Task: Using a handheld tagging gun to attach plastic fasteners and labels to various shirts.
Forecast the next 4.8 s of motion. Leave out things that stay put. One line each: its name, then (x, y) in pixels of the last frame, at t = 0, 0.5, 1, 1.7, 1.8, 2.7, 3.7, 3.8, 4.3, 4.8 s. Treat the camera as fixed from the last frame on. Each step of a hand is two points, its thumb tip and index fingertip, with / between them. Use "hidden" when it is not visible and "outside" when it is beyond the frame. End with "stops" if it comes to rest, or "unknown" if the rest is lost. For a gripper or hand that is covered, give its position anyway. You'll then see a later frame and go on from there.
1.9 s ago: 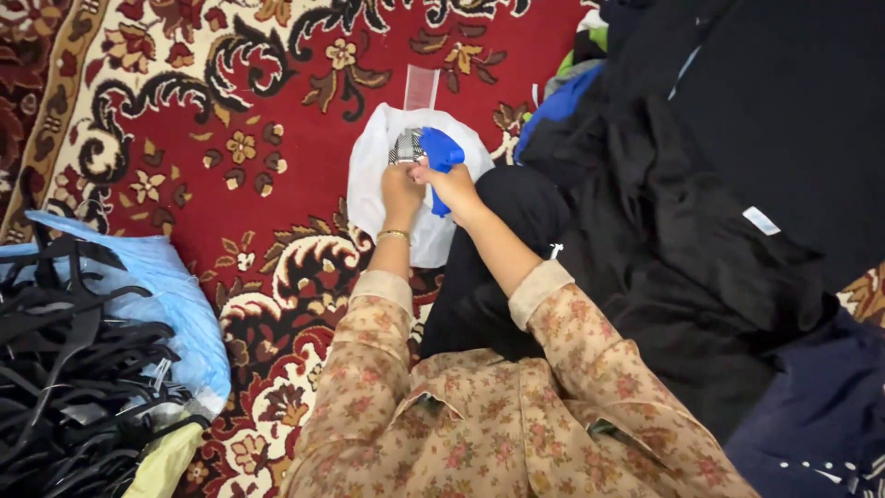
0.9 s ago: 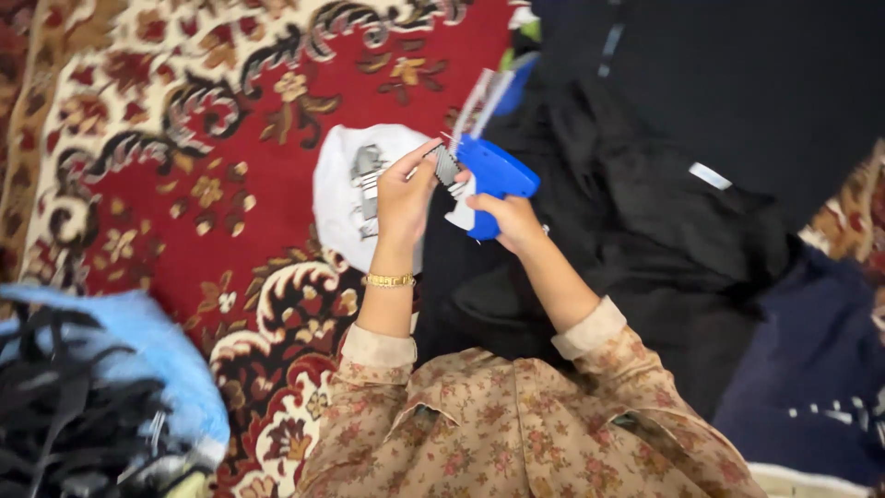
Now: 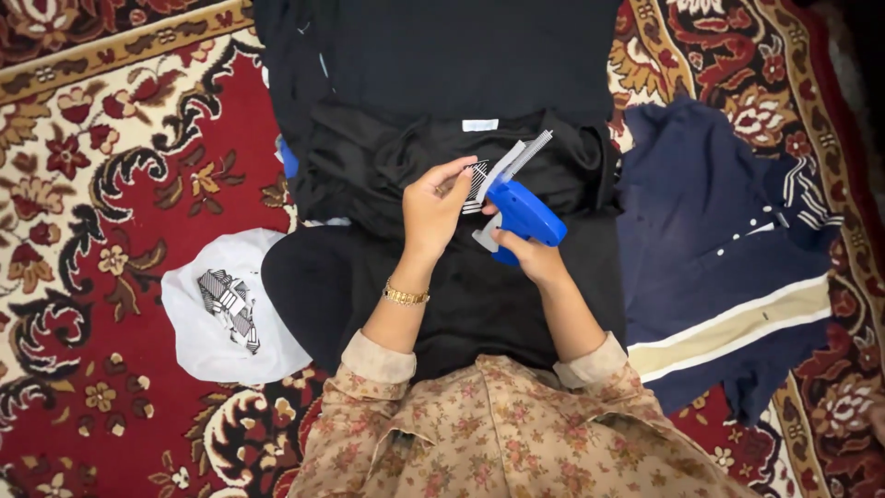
blue tagging gun: (523, 216) (532, 221) (544, 229) (544, 222) stops
black-and-white striped hang tag: (476, 185) hidden hidden (499, 194) (497, 195) (493, 194) (492, 197) (493, 195) (492, 199) hidden
black T-shirt with white chest logo: (477, 256) (477, 256) (477, 256) (486, 261) (486, 262) (487, 265) stops
left hand: (470, 177)/(473, 158) (487, 190)/(498, 180) (482, 158)/(487, 154) (498, 156)/(497, 151) (498, 161)/(498, 155) (498, 172)/(502, 165) (501, 175)/(505, 175) (501, 175)/(506, 175) (500, 178)/(505, 180) (498, 184)/(497, 179)
right hand: (491, 235)/(491, 213) (498, 235)/(516, 185) (519, 256)/(526, 203) (521, 248)/(526, 208) (519, 245)/(526, 200) (514, 241)/(529, 176) (515, 248)/(526, 181) (516, 249)/(526, 183) (513, 248)/(524, 182) (514, 244)/(525, 175)

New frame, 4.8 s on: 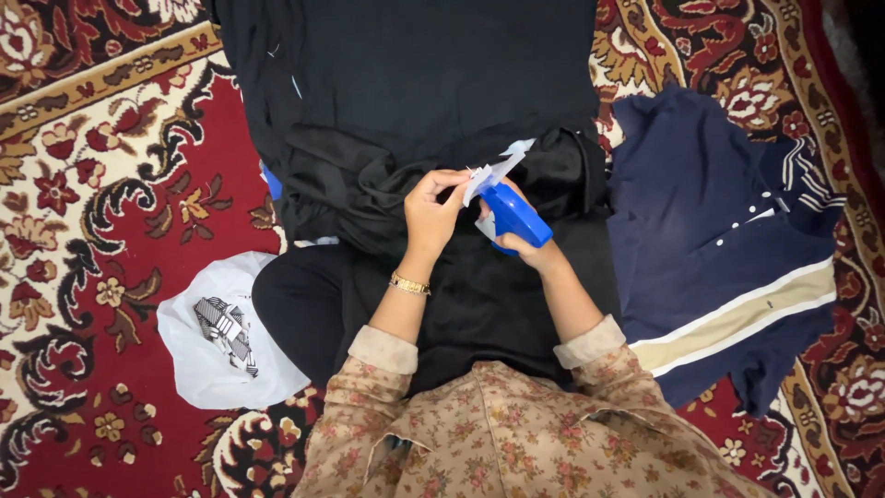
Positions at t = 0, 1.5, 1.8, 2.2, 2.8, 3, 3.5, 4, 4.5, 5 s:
left hand: (469, 183)/(468, 177) (466, 190)/(469, 186) (473, 200)/(475, 190) (470, 198)/(473, 192) (472, 205)/(477, 188) (473, 204)/(476, 187) (474, 202)/(478, 188) (471, 197)/(477, 187) (467, 195)/(473, 184) (460, 189)/(464, 182)
right hand: (492, 241)/(495, 171) (490, 250)/(478, 180) (486, 251)/(477, 181) (485, 243)/(482, 179) (478, 234)/(479, 182) (482, 231)/(487, 178) (479, 224)/(476, 225) (479, 222)/(479, 231) (478, 218)/(483, 233) (475, 221)/(471, 219)

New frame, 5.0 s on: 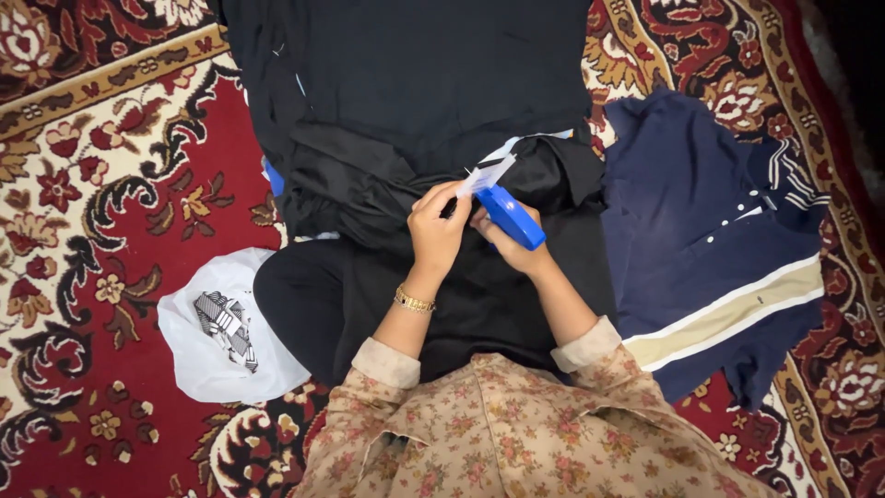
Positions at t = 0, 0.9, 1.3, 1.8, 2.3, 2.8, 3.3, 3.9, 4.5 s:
blue tagging gun: (510, 219) (522, 206) (526, 138) (527, 124) (488, 81) (470, 72) stops
black-and-white striped hang tag: hidden (465, 170) (460, 187) (462, 186) (462, 191) (466, 188) (483, 215) (492, 214) (513, 221)
left hand: (466, 192)/(469, 185) (458, 178)/(455, 170) (452, 182)/(450, 174) (451, 185)/(448, 177) (451, 189)/(455, 183) (458, 187)/(462, 178) (464, 204)/(467, 189) (436, 199)/(420, 189) (422, 202)/(403, 191)
right hand: (480, 224)/(475, 222) (488, 219)/(483, 214) (487, 165)/(495, 147) (494, 145)/(495, 141) (471, 100)/(479, 95) (504, 178)/(491, 171) (526, 162)/(520, 161) (537, 185)/(516, 168) (557, 196)/(562, 201)

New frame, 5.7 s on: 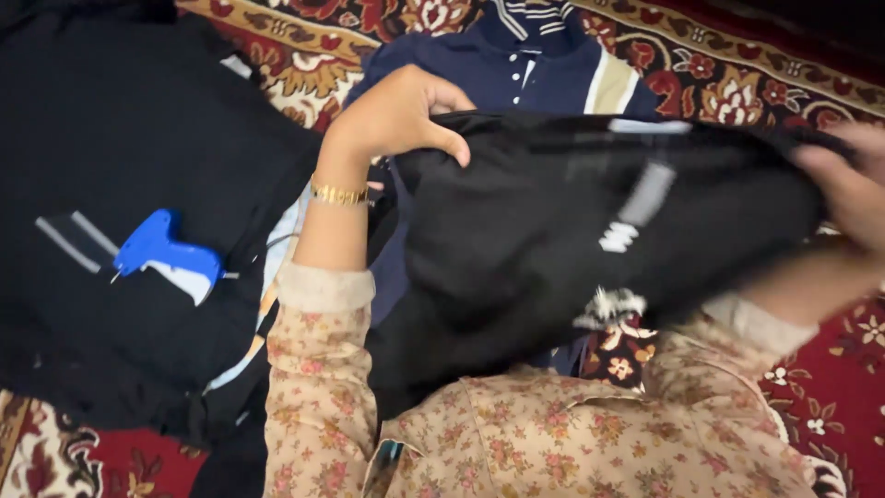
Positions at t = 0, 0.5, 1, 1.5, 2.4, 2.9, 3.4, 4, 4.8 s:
black-and-white striped hang tag: (640, 205) (560, 132) (557, 109) (545, 65) stops
black T-shirt with white chest logo: (546, 249) (496, 206) (507, 186) (530, 152) (505, 157) (502, 165) (497, 165) (491, 173) (480, 184)
left hand: (460, 161)/(456, 130) (454, 98)/(445, 98) (458, 83)/(451, 85) (487, 101)/(482, 69) (416, 137)/(404, 130) (385, 85)/(376, 78) (413, 146)/(394, 164) (386, 160)/(378, 165) (393, 196)/(374, 197)
right hand: (767, 139)/(770, 132) (640, 138)/(646, 134) (618, 124)/(627, 121) (580, 118)/(613, 91) (596, 173)/(592, 182) (661, 161)/(672, 161) (584, 197)/(603, 205) (608, 193)/(615, 201) (562, 240)/(571, 241)

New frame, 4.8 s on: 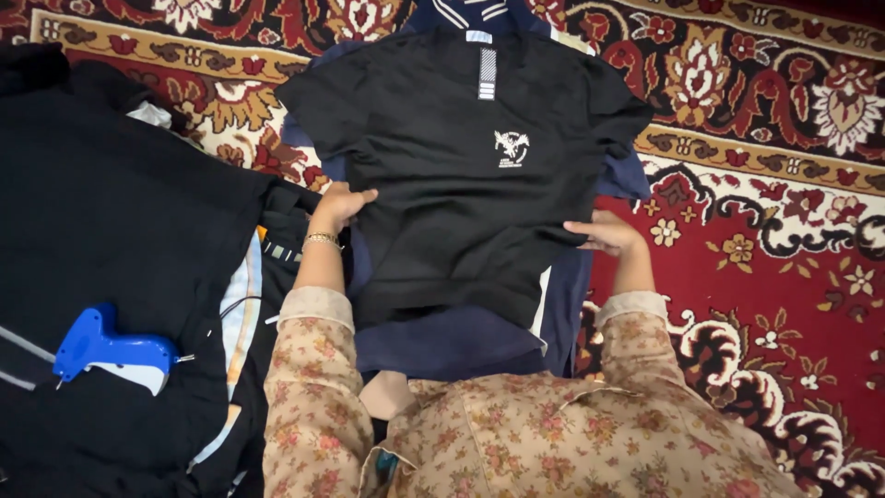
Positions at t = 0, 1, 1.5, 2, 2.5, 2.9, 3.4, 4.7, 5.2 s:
blue tagging gun: (108, 346) (108, 346) (108, 346) (108, 346) (108, 346) (108, 346) (234, 209) (279, 431) (279, 433)
black T-shirt with white chest logo: (470, 180) (506, 189) (521, 157) stops
left hand: (378, 191)/(357, 192) (440, 188)/(437, 171) (487, 164)/(492, 130) (490, 172)/(496, 150) (371, 168)/(375, 148) (270, 287)/(253, 276) (259, 297)/(234, 286) (305, 450)/(281, 469) (284, 462)/(287, 461)
right hand: (565, 224)/(574, 222) (578, 208)/(593, 209) (518, 119)/(523, 92) (527, 132)/(535, 98) (401, 143)/(391, 132) (271, 205)/(276, 187) (239, 250)/(234, 223) (262, 479)/(260, 471) (259, 481)/(260, 474)

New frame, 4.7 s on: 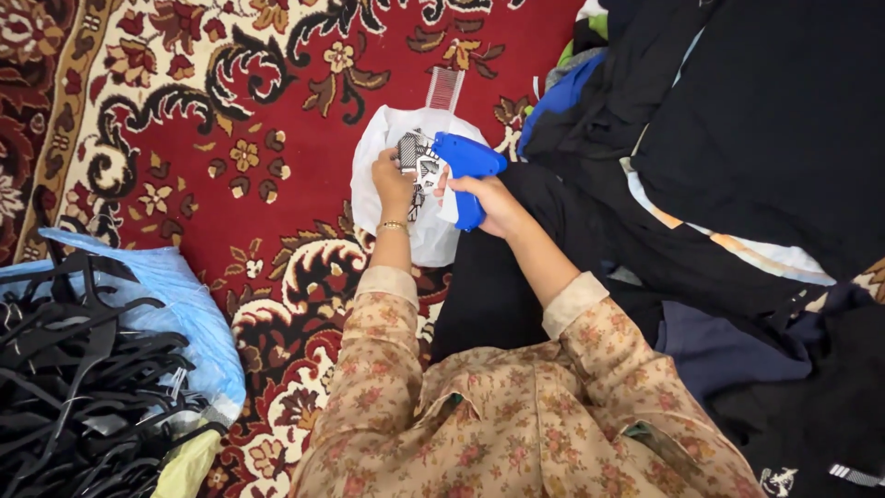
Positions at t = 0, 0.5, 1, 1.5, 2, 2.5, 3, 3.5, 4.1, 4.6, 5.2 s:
blue tagging gun: (466, 166) (464, 166) (509, 170) (661, 196) (778, 245) (792, 266) (813, 279) (821, 250) (873, 252) (881, 196) outside
black-and-white striped hang tag: (409, 151) (407, 150) (445, 146) (595, 138) (729, 185) (735, 195) (741, 203) (746, 210) (807, 206) (811, 153) outside
left hand: (418, 175)/(397, 153) (405, 155)/(402, 154) (437, 141)/(434, 119) (589, 133)/(596, 109) (743, 183)/(765, 161) (762, 207)/(781, 192) (779, 218)/(800, 207) (773, 192)/(795, 174) (635, 59)/(623, 29) (689, 16)/(672, 8) outside
right hand: (447, 180)/(445, 168) (446, 177)/(443, 169) (486, 181)/(476, 162) (620, 201)/(614, 169) (711, 231)/(721, 207) (716, 255)/(746, 220) (716, 272)/(804, 208) (737, 242)/(819, 185) (784, 239)/(824, 217) (799, 185)/(842, 159) outside

